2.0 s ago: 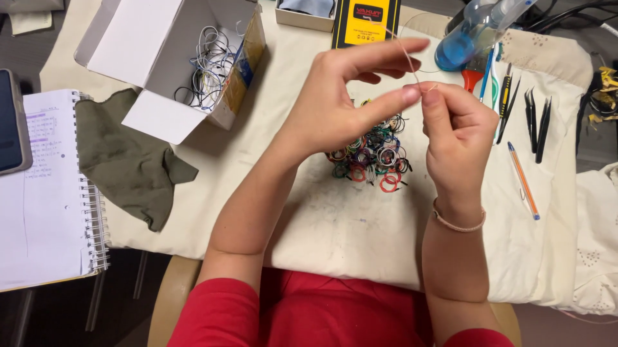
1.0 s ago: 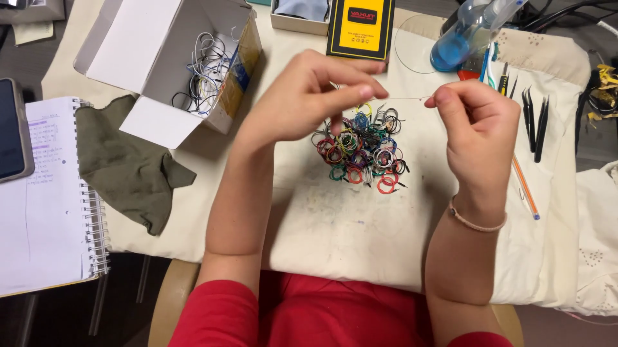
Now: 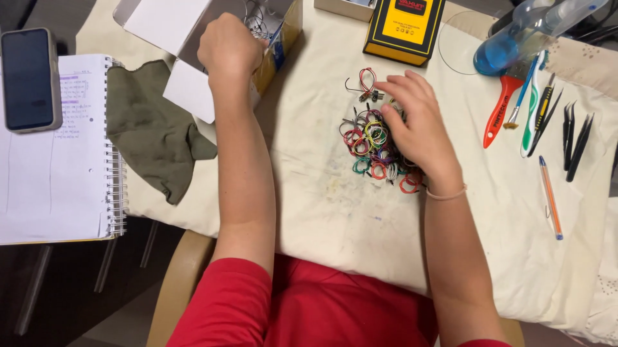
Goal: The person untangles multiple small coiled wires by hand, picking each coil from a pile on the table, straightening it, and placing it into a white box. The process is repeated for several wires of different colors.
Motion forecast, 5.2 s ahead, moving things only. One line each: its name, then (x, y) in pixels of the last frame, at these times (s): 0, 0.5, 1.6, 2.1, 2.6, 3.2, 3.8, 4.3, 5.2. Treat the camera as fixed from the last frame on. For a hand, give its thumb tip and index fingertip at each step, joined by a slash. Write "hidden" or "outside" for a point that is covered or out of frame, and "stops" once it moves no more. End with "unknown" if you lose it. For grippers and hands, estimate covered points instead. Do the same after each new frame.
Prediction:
red and black wire with small components: (366, 87) (384, 85) (461, 70) (452, 69) (457, 73) (461, 76) (452, 91) (471, 88) (472, 74)
right hand: (388, 105)/(377, 88) (388, 97)/(383, 86) (466, 86)/(485, 57) (432, 90)/(444, 83) (481, 84)/(469, 77) (481, 85)/(476, 69) (464, 86)/(465, 83) (525, 85)/(511, 93) (429, 112)/(422, 112)

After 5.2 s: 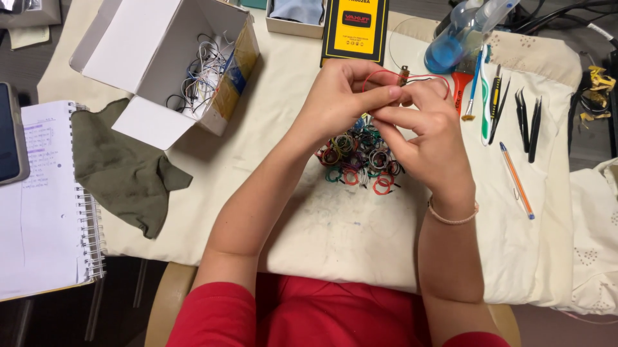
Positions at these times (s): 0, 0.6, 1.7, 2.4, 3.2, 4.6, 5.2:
red and black wire with small components: (405, 77) (408, 82) hidden (183, 67) stops
blue wire: (357, 122) (357, 122) (357, 122) (356, 113) (396, 73) (396, 98) (403, 109)
left hand: (399, 90)/(397, 86) (399, 81)/(395, 92) (190, 27)/(186, 48) (329, 45)/(306, 24) (363, 99)/(386, 65) (395, 90)/(394, 94) (403, 91)/(412, 104)
right hand: (378, 116)/(371, 116) (406, 90)/(422, 63) (399, 117)/(395, 99) (368, 113)/(365, 116) (408, 77)/(408, 71) (408, 93)/(415, 89) (403, 101)/(395, 98)

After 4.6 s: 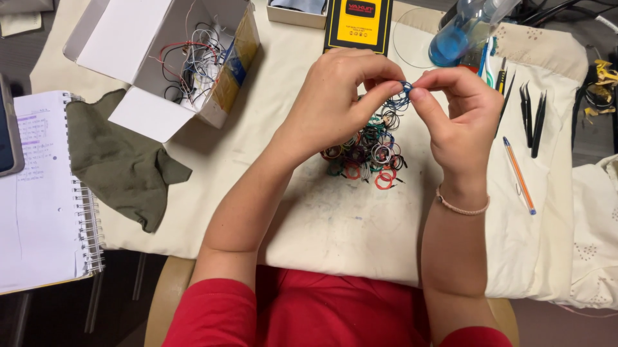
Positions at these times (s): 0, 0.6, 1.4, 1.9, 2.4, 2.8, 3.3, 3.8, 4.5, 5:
blue wire: (401, 93) (408, 105) (408, 78) (411, 82) (418, 95) (397, 51) (387, 43) (419, 129) (318, 168) (313, 93)
left hand: (400, 85)/(399, 89) (408, 87)/(417, 99) (402, 76)/(404, 71) (399, 80)/(412, 69) (399, 92)/(418, 85) (387, 57)/(384, 44) (336, 14)/(334, 20) outside (366, 58)/(392, 76) (375, 71)/(399, 71)
right hand: (412, 88)/(419, 84) (407, 96)/(400, 93) (440, 81)/(439, 81) (419, 91)/(440, 75) (442, 83)/(440, 84) (494, 79)/(470, 123) (566, 72)/(528, 118) (606, 95)/(591, 126) (505, 110)/(474, 133) (469, 87)/(451, 110)

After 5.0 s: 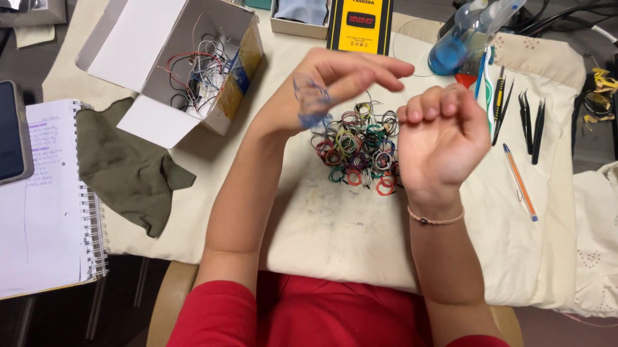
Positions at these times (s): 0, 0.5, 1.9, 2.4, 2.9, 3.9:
blue wire: (313, 101) (293, 103) (408, 77) (377, 82) (403, 48) (408, 35)
left hand: (371, 80)/(395, 80) (371, 97)/(375, 83) (394, 103)/(393, 112) (350, 48)/(354, 51) (318, 37)/(322, 47) (263, 8)/(262, 4)
right hand: (464, 94)/(447, 117) (378, 113)/(394, 76) (441, 110)/(456, 39) (426, 101)/(431, 90) (573, 72)/(517, 96) (559, 63)/(545, 85)

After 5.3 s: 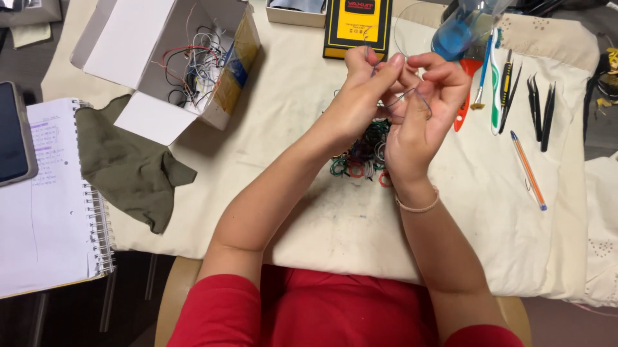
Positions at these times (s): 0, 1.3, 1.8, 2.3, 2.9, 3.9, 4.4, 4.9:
blue wire: (398, 82) hidden hidden (210, 57) stops
gray wire: (361, 99) (361, 99) (361, 99) (366, 73) (409, 48) (408, 45) (406, 74) (422, 67)
left hand: (396, 59)/(378, 64) (227, 37)/(227, 9) unknown
right hand: (422, 82)/(429, 78) (430, 75)/(428, 74) (385, 83)/(375, 76) (373, 80)/(375, 76) (412, 64)/(411, 63) (452, 66)/(457, 62) (457, 69)/(457, 70) (500, 62)/(495, 64)

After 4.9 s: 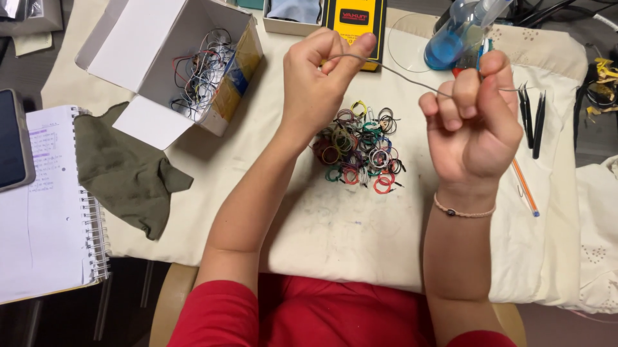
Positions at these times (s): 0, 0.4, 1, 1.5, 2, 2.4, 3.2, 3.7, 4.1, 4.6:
gray wire: (410, 79) (350, 60) hidden hidden hidden hidden hidden hidden hidden hidden
purple-pink wire: (346, 118) (346, 118) (346, 118) (346, 118) (375, 90) (391, 71) (404, 77) (413, 83) (420, 68) (415, 48)
left hand: (369, 41)/(324, 76) (365, 51)/(376, 75) (233, 28)/(232, 36) (193, 19)/(158, 1) (345, 63)/(344, 41) (382, 74)/(389, 73) (396, 78)/(401, 74) (402, 83)/(406, 81) (385, 59)/(387, 60) (348, 31)/(355, 32)
right hand: (490, 74)/(485, 76) (467, 77)/(455, 43) (404, 84)/(420, 38) (364, 104)/(359, 85) (377, 86)/(381, 83) (387, 81)/(401, 85) (402, 80)/(406, 76) (417, 74)/(419, 74) (435, 69)/(436, 67) (476, 64)/(478, 64)

